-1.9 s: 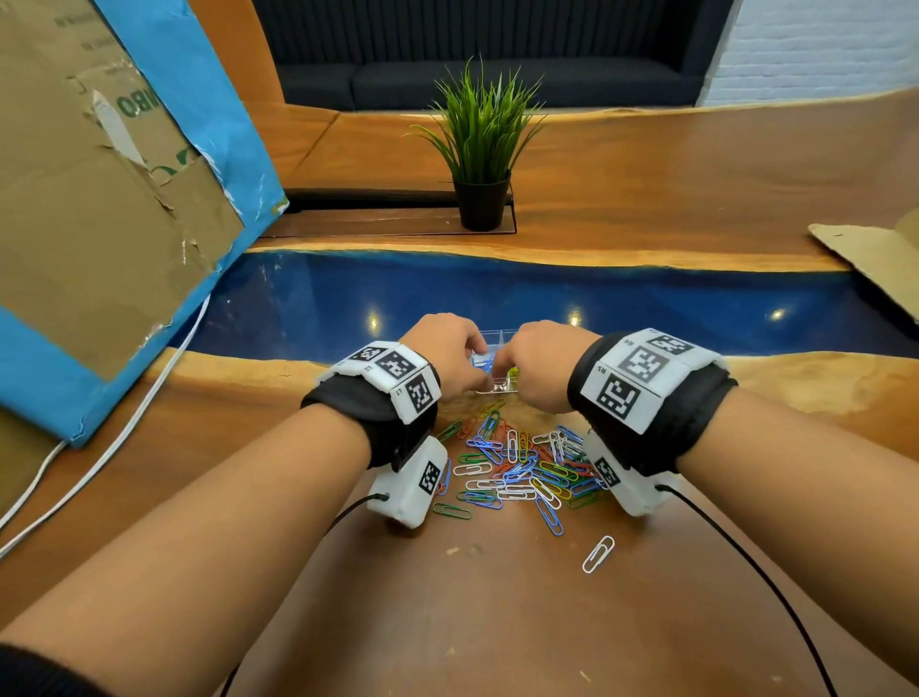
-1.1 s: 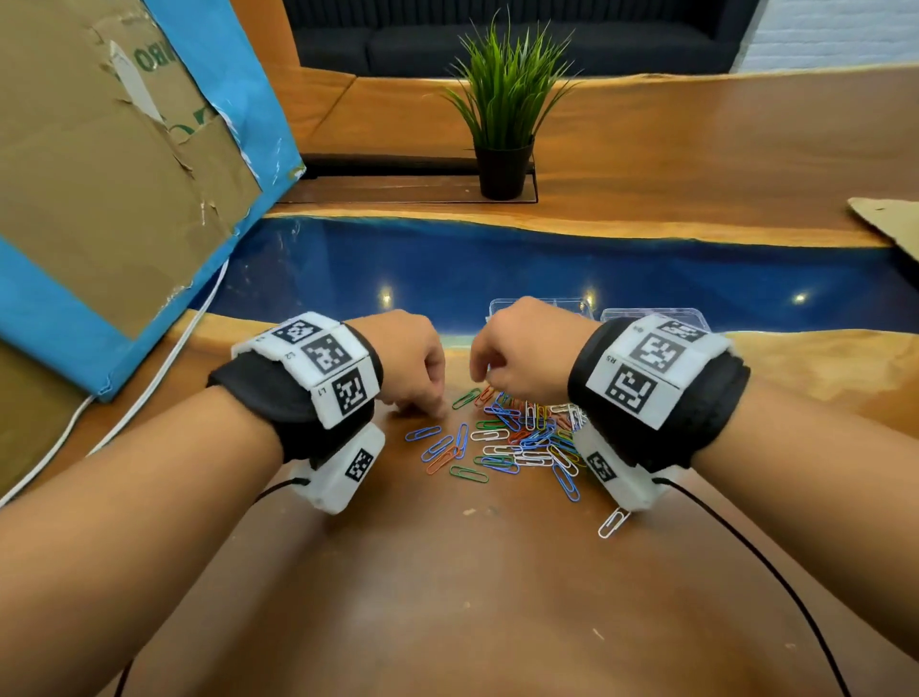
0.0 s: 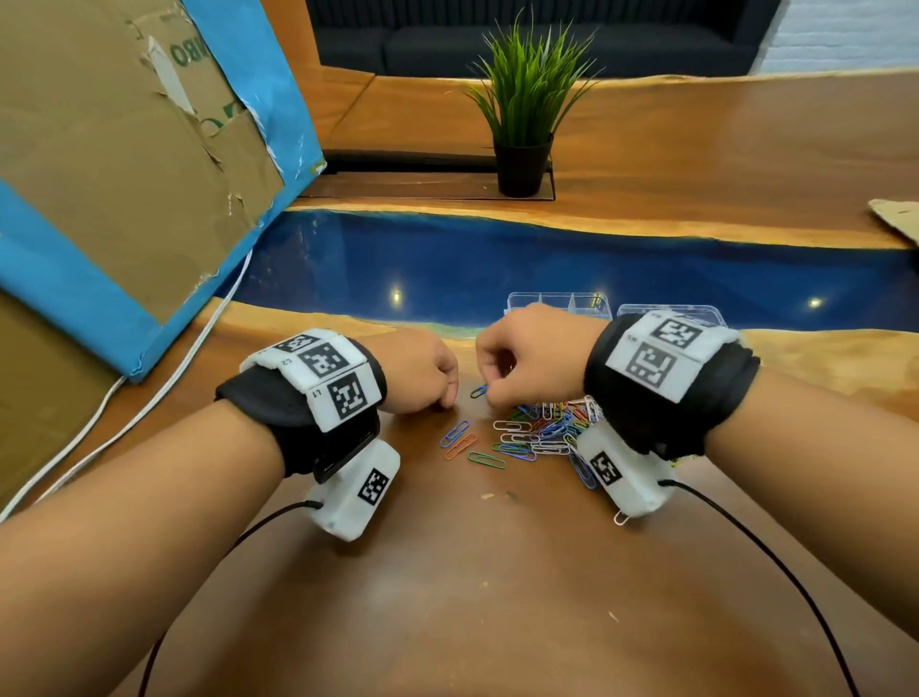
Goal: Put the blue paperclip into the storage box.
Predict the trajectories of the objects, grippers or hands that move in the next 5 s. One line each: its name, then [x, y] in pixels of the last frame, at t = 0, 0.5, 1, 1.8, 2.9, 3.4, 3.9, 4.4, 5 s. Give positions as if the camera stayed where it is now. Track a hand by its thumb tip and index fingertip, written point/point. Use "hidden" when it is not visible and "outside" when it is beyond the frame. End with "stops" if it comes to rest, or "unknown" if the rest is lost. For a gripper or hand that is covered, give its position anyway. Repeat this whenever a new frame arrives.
blue paperclips: [480, 389] [554, 355] [519, 381] hidden [570, 337] [541, 291] hidden hidden hidden
blue paperclips: [455, 433] [459, 435] [463, 437] [470, 375] [488, 354] hidden hidden hidden hidden
left hand: [442, 383]/[452, 404] [469, 430]/[457, 425] [472, 418]/[474, 412] [527, 361]/[519, 364] [513, 336]/[516, 319] [529, 288]/[543, 293] [539, 265]/[555, 278] [502, 310]/[521, 312] [527, 322]/[543, 328]
right hand: [488, 394]/[496, 388] [524, 342]/[518, 350] [511, 388]/[526, 396] [522, 329]/[540, 355] [570, 323]/[559, 328] [549, 292]/[535, 288] [575, 293]/[551, 280] [568, 312]/[553, 300] [577, 318]/[555, 316]

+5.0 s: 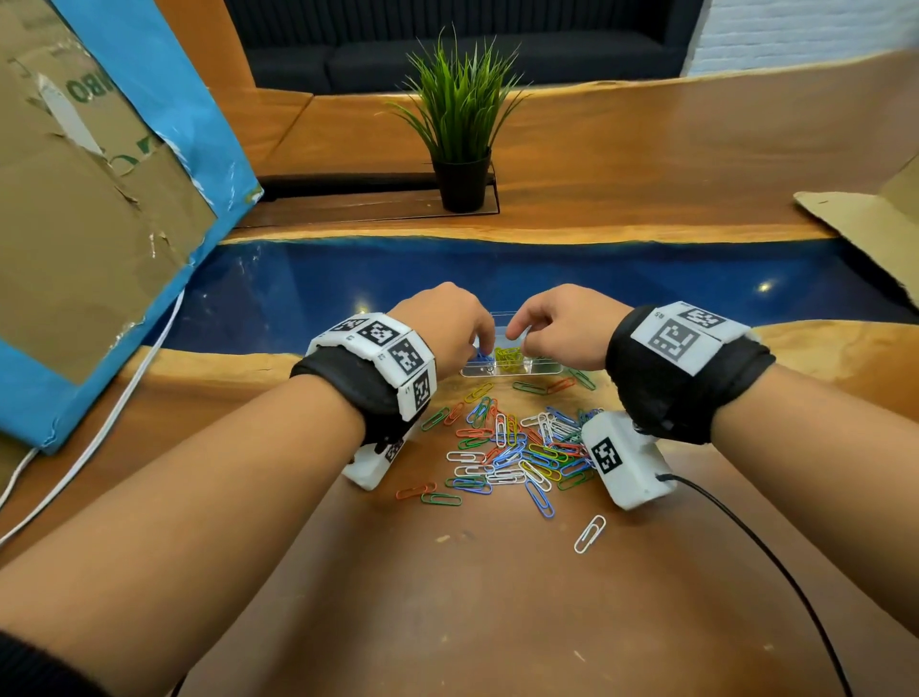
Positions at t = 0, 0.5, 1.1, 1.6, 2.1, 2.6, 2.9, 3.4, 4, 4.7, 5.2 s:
blue paperclips: hidden hidden hidden hidden hidden hidden hidden [612, 391] [603, 406] [593, 424] [600, 412]
left hand: [475, 345]/[492, 349] [490, 337]/[495, 334] [499, 350]/[503, 352] [575, 407]/[569, 407] [566, 422]/[550, 413] [554, 411]/[564, 410] [550, 392]/[566, 395] [537, 381]/[547, 395] [576, 436]/[573, 438] [515, 457]/[501, 446] [506, 399]/[505, 410]
right hand: [523, 338]/[501, 337] [522, 343]/[502, 339] [587, 396]/[586, 400] [597, 420]/[585, 414] [610, 395]/[591, 400] [582, 409]/[587, 410] [577, 408]/[593, 415] [593, 380]/[595, 384] [604, 424]/[623, 434] [561, 464]/[573, 457] [572, 395]/[556, 404]

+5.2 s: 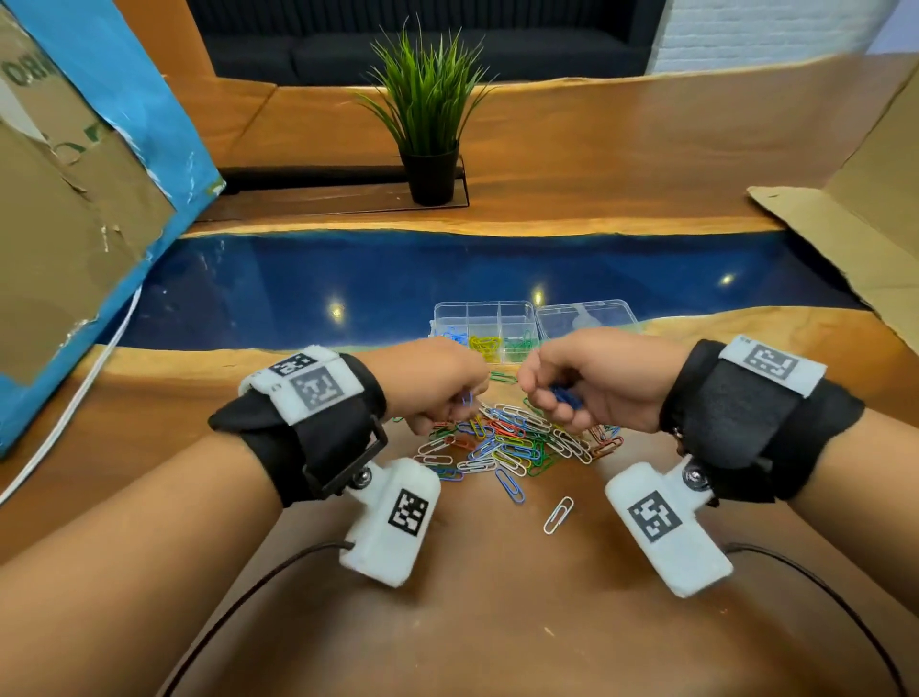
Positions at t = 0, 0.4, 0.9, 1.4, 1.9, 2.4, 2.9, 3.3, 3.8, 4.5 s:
clear plastic storage box: [500, 328] [500, 328] [500, 328] [528, 312] [516, 321] [520, 329] [500, 329] stops
blue paperclips: [566, 397] [553, 297] hidden hidden hidden hidden hidden hidden hidden hidden
blue paperclips: [465, 398] [461, 352] hidden hidden hidden hidden hidden hidden hidden hidden
left hand: [475, 387]/[474, 398] [480, 336]/[486, 336] [514, 265]/[529, 264] [529, 253]/[549, 264] [521, 351]/[502, 284] [488, 368]/[516, 298] [483, 393]/[482, 393] [457, 471]/[448, 447] [445, 464]/[448, 467] [446, 420]/[453, 440]
right hand: [540, 381]/[524, 390] [534, 279]/[516, 281] [526, 267]/[506, 268] [550, 271]/[534, 277] [575, 290]/[556, 296] [587, 323]/[566, 331] [600, 390]/[584, 389] [568, 383]/[555, 402] [520, 433]/[516, 438] [530, 445]/[526, 445]

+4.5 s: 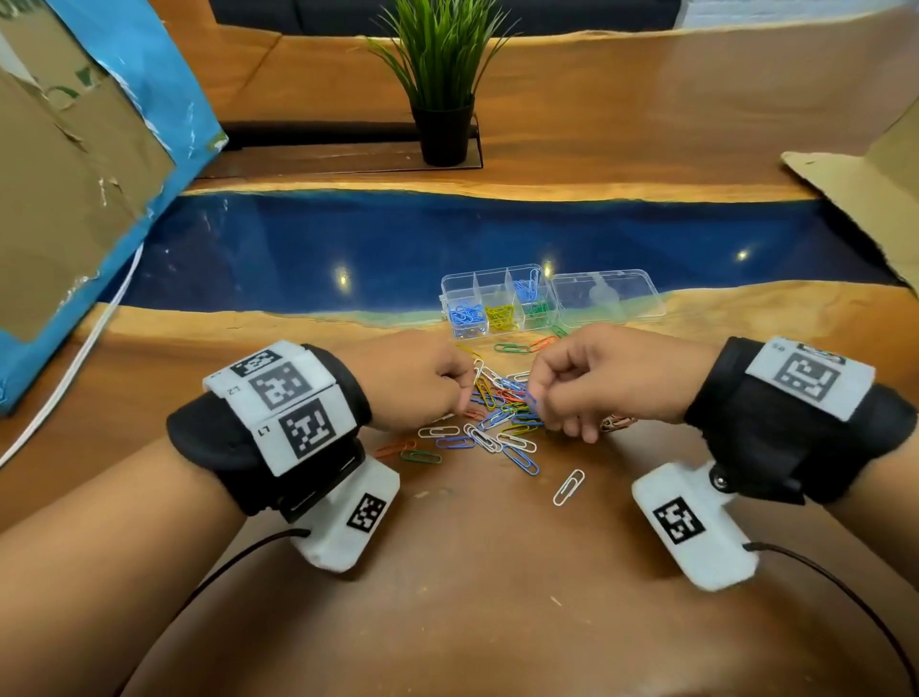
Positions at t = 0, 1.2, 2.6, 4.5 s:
blue paperclips: [531, 401] [584, 382] [586, 281] hidden
blue paperclips: hidden [440, 377] [477, 345] hidden
left hand: [455, 389]/[463, 410] [475, 358]/[474, 364] [489, 331]/[526, 314] [530, 212]/[529, 220]
right hand: [543, 417]/[539, 417] [544, 370]/[541, 371] [564, 274]/[542, 267] [555, 250]/[532, 260]

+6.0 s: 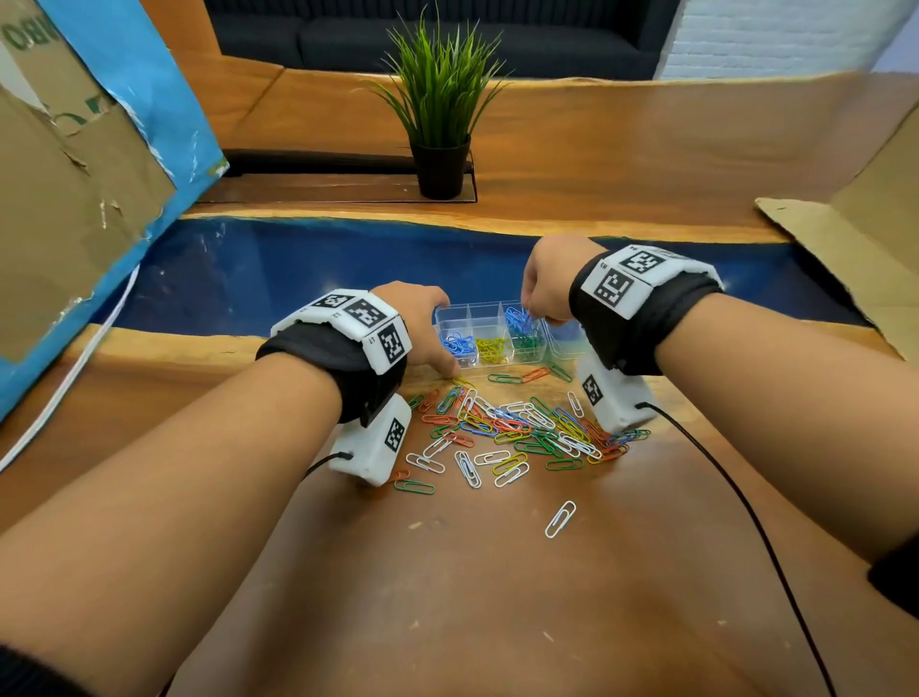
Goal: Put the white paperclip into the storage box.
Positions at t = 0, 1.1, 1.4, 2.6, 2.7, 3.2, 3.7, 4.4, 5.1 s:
white paperclips: hidden hidden hidden [527, 380] [540, 377] [459, 457] [488, 377] [520, 287] hidden
white paperclips: [425, 463] [425, 463] [425, 463] [425, 463] [425, 462] hidden hidden [454, 289] hidden
left hand: [465, 368]/[447, 296] [466, 377]/[430, 376] [490, 399]/[455, 394] [454, 422]/[429, 423] [451, 450]/[429, 435] [422, 467]/[413, 460] [419, 401]/[412, 395] [492, 240]/[486, 269] [488, 277]/[489, 285]
right hand: [540, 301]/[535, 306] [571, 384]/[564, 387] [569, 395]/[563, 380] [529, 387]/[548, 407] [543, 370]/[551, 394] [448, 460]/[486, 453] [448, 435]/[481, 441] [497, 253]/[494, 284] [499, 296]/[499, 305]

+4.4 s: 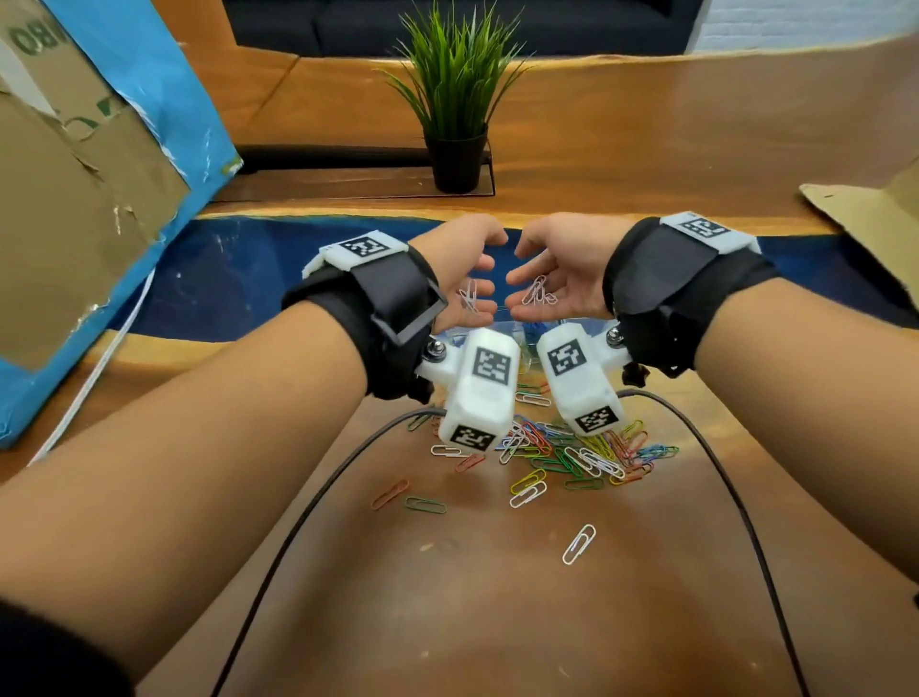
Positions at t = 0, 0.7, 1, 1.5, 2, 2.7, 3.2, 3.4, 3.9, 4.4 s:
white paperclips: hidden hidden hidden hidden hidden [580, 388] [577, 364] [576, 354] [574, 331] hidden
white paperclips: hidden hidden [450, 451] [460, 450] [482, 397] [489, 400] [495, 403] [497, 404] [462, 320] hidden
left hand: [508, 243]/[502, 272] [504, 283]/[505, 292] [474, 412]/[456, 413] [448, 443]/[446, 443] [471, 414]/[478, 396] [514, 416]/[509, 403] [541, 420]/[513, 418] [527, 383]/[525, 382] [496, 286]/[503, 298] [521, 235]/[515, 257]
right hand: [514, 256]/[510, 289] [515, 302]/[516, 312] [501, 419]/[494, 423] [493, 444]/[500, 456] [499, 385]/[518, 400] [546, 371]/[547, 374] [584, 449]/[595, 441] [573, 443]/[601, 442] [573, 323]/[543, 318] [513, 261]/[509, 283]

